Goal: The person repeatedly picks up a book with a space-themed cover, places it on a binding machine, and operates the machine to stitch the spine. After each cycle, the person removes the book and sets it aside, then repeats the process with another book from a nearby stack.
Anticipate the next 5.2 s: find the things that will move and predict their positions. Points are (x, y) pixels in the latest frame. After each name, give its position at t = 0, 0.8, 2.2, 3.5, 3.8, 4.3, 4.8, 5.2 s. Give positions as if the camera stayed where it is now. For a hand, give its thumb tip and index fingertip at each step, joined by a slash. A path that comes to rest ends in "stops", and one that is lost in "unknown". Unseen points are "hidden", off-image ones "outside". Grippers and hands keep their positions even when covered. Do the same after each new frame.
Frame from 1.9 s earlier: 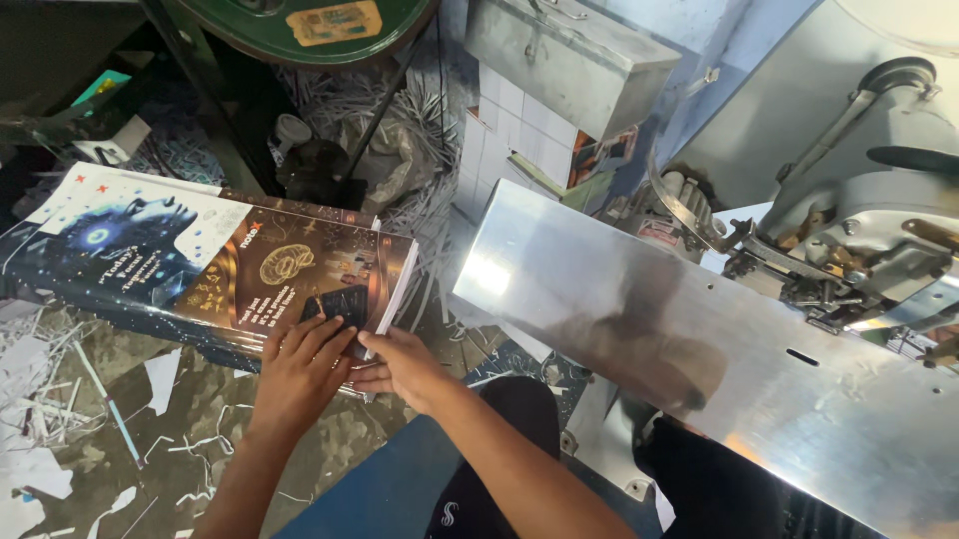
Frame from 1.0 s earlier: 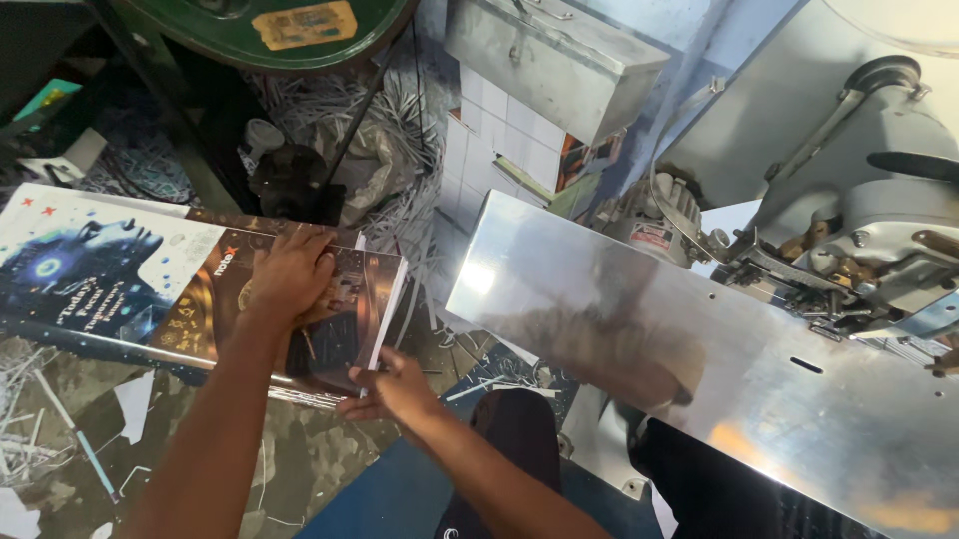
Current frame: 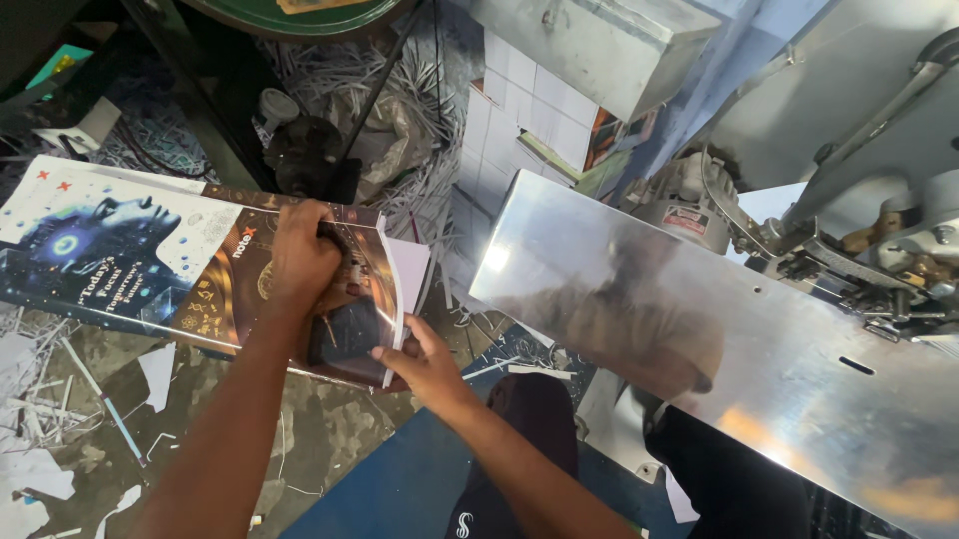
space-themed blue and brown book: (202, 273) (246, 299) (372, 339) (392, 292) (401, 264) (427, 261) (427, 236) (401, 153)
left hand: (321, 239)/(328, 220) (365, 263)/(377, 250) (322, 197)/(285, 199) (117, 192)/(141, 181) (159, 159)/(157, 141) (192, 98)/(180, 77) (188, 38)/(175, 13) outside
right hand: (379, 352)/(383, 317) (400, 387)/(391, 385) (570, 450)/(561, 413) (630, 396)/(607, 396) (669, 365)/(631, 340) (729, 370)/(685, 430) (707, 392)/(672, 398) (676, 344)/(644, 322)

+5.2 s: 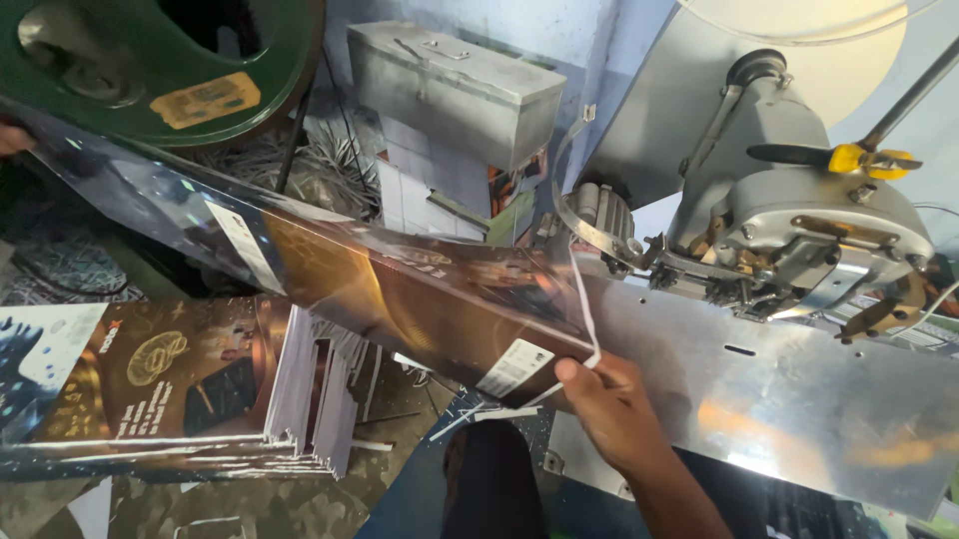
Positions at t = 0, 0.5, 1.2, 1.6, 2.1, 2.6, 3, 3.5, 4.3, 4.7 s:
space-themed blue and brown book: (285, 252) (363, 238) (438, 277) (461, 285) (508, 308) (539, 319) (552, 325) stops
left hand: (66, 125)/(52, 100) (152, 97)/(145, 74) (302, 163)/(294, 154) (333, 177)/(328, 167) (366, 198)/(363, 190) (391, 217)/(393, 209) (399, 220)/(400, 212) stops
right hand: (569, 371)/(545, 354) (587, 305)/(565, 295) (632, 288)/(642, 314) (670, 296)/(677, 326) (723, 306)/(728, 338) (761, 314)/(767, 345) (767, 320)/(814, 315) (778, 328)/(795, 296) stops

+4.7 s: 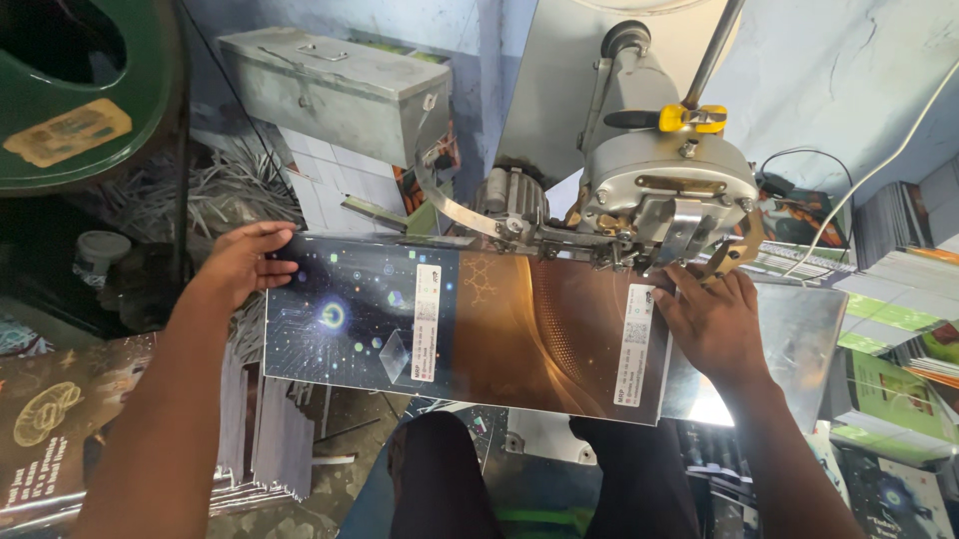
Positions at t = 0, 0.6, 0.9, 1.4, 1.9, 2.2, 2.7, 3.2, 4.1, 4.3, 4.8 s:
space-themed blue and brown book: (456, 326) (458, 328) (484, 331) (516, 335) (534, 335) (538, 337) (543, 338) (570, 343) (603, 345) (604, 345) (628, 350)
left hand: (283, 236)/(291, 229) (291, 234)/(290, 227) (314, 236)/(312, 232) (348, 241)/(336, 230) (367, 244)/(355, 232) (369, 244)/(355, 231) (374, 247)/(359, 234) (400, 249)/(385, 236) (431, 251)/(413, 238) (431, 250)/(399, 229) (448, 284)/(441, 259)
right hand: (660, 299)/(671, 268) (663, 302)/(672, 268) (691, 307)/(703, 279) (727, 310)/(738, 275) (751, 308)/(757, 271) (755, 310)/(762, 273) (691, 305)/(704, 280) (660, 307)/(677, 266) (697, 308)/(722, 287) (697, 308)/(723, 284) (721, 312)/(740, 274)

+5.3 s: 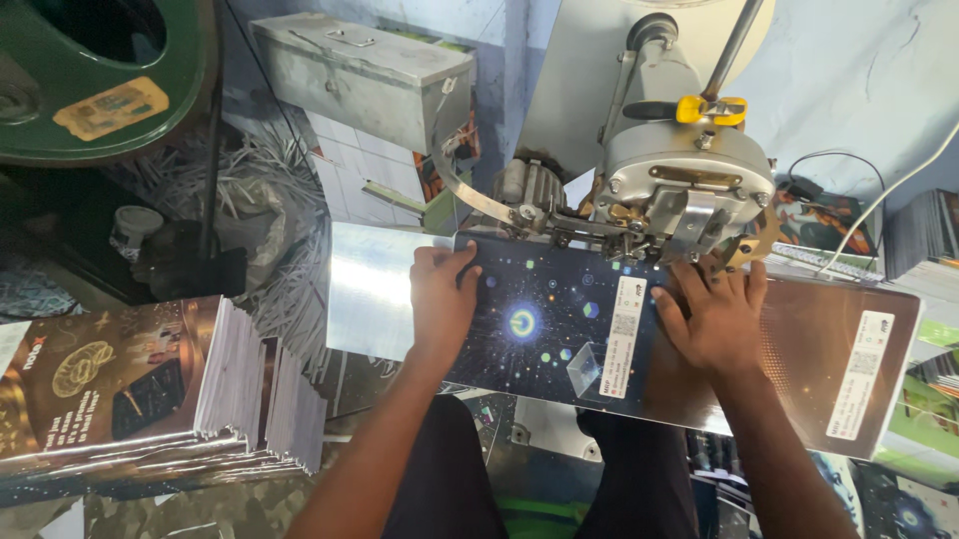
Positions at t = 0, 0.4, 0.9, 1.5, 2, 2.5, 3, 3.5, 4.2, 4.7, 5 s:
space-themed blue and brown book: (656, 344) (664, 344) (664, 342) (693, 352) (722, 357) (741, 361) (744, 361) (785, 364) (826, 366) (835, 368) (837, 372)
left hand: (477, 273)/(472, 246) (485, 275)/(482, 247) (486, 274)/(483, 247) (514, 281)/(511, 254) (539, 288)/(539, 257) (557, 292)/(557, 260) (562, 292)/(562, 260) (587, 298)/(587, 266) (611, 310)/(613, 281) (619, 312)/(621, 283) (619, 312)/(621, 284)
right hand: (663, 297)/(680, 264) (667, 300)/(684, 261) (668, 299)/(687, 259) (659, 300)/(677, 262) (679, 304)/(699, 264) (699, 307)/(719, 275) (706, 308)/(726, 278) (661, 298)/(681, 260) (668, 299)/(686, 264) (676, 299)/(693, 264) (676, 301)/(692, 265)

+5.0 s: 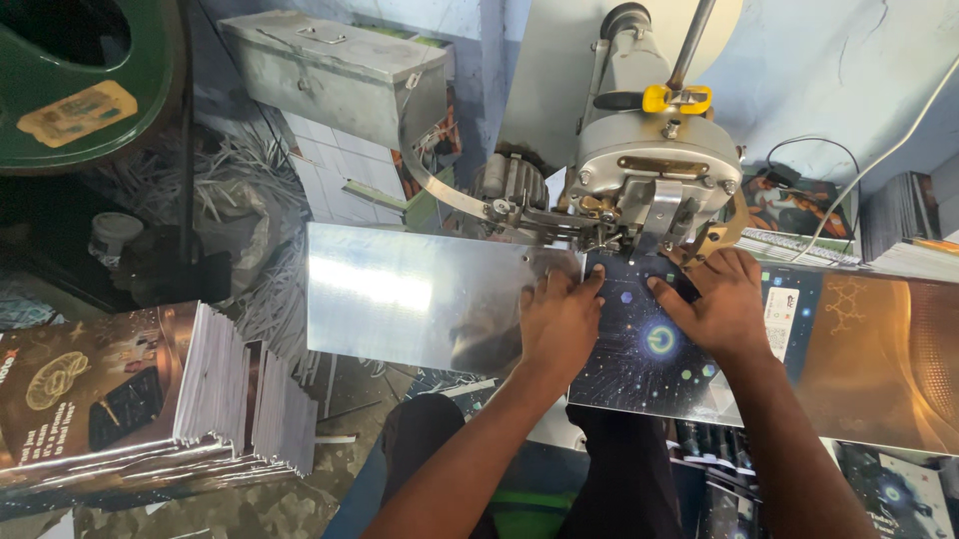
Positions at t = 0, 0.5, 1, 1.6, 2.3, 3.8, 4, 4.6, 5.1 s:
space-themed blue and brown book: (809, 352) (808, 350) (815, 349) (869, 361) outside outside stops
left hand: (599, 301)/(600, 274) (600, 302)/(601, 272) (598, 302)/(598, 271) (605, 318)/(598, 273) (608, 315)/(602, 268) (602, 321)/(597, 271) (602, 322)/(597, 271) (601, 321)/(595, 270) (563, 320)/(570, 280)
right hand: (653, 288)/(669, 252) (704, 307)/(718, 268) (829, 337)/(793, 257) (881, 340)/(877, 306) outside (853, 529)/(855, 493) (880, 498)/(894, 465) (870, 368)/(906, 337) (723, 340)/(733, 306)

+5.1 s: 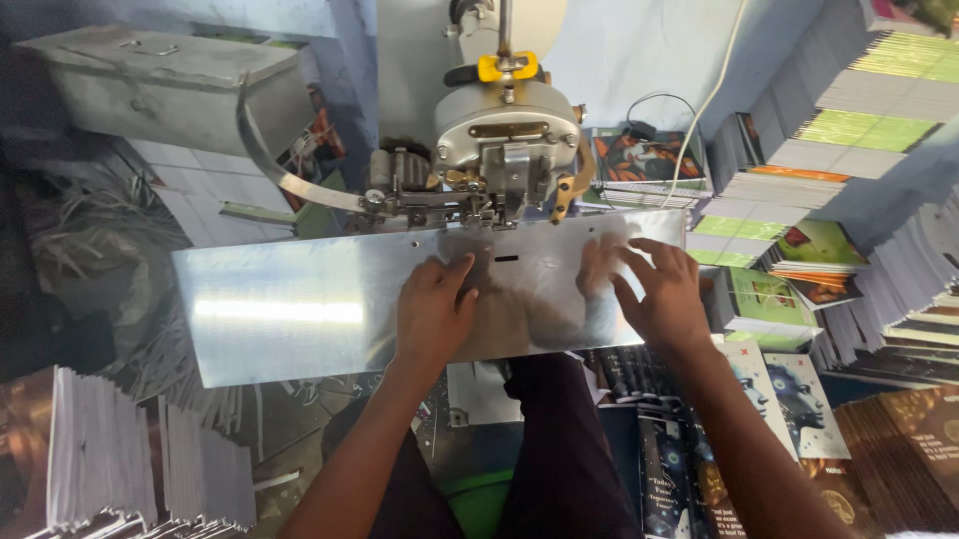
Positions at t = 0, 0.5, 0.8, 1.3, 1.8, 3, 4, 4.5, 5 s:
space-themed blue and brown book: (21, 449) (21, 449) (21, 449) (21, 449) (21, 449) (21, 449) outside outside outside
left hand: (472, 295)/(469, 255) (391, 307)/(381, 276) (347, 306)/(328, 276) (309, 306)/(290, 296) (234, 359)/(216, 341) outside/(2, 510) outside/(37, 503) outside/(82, 520) outside/(111, 530)
right hand: (616, 282)/(617, 249) (506, 304)/(497, 272) (445, 309)/(429, 276) (348, 297)/(317, 259) (312, 295)/(308, 240) (314, 298)/(306, 246) (313, 295)/(305, 240) (216, 438)/(205, 407) (142, 512)/(148, 503)

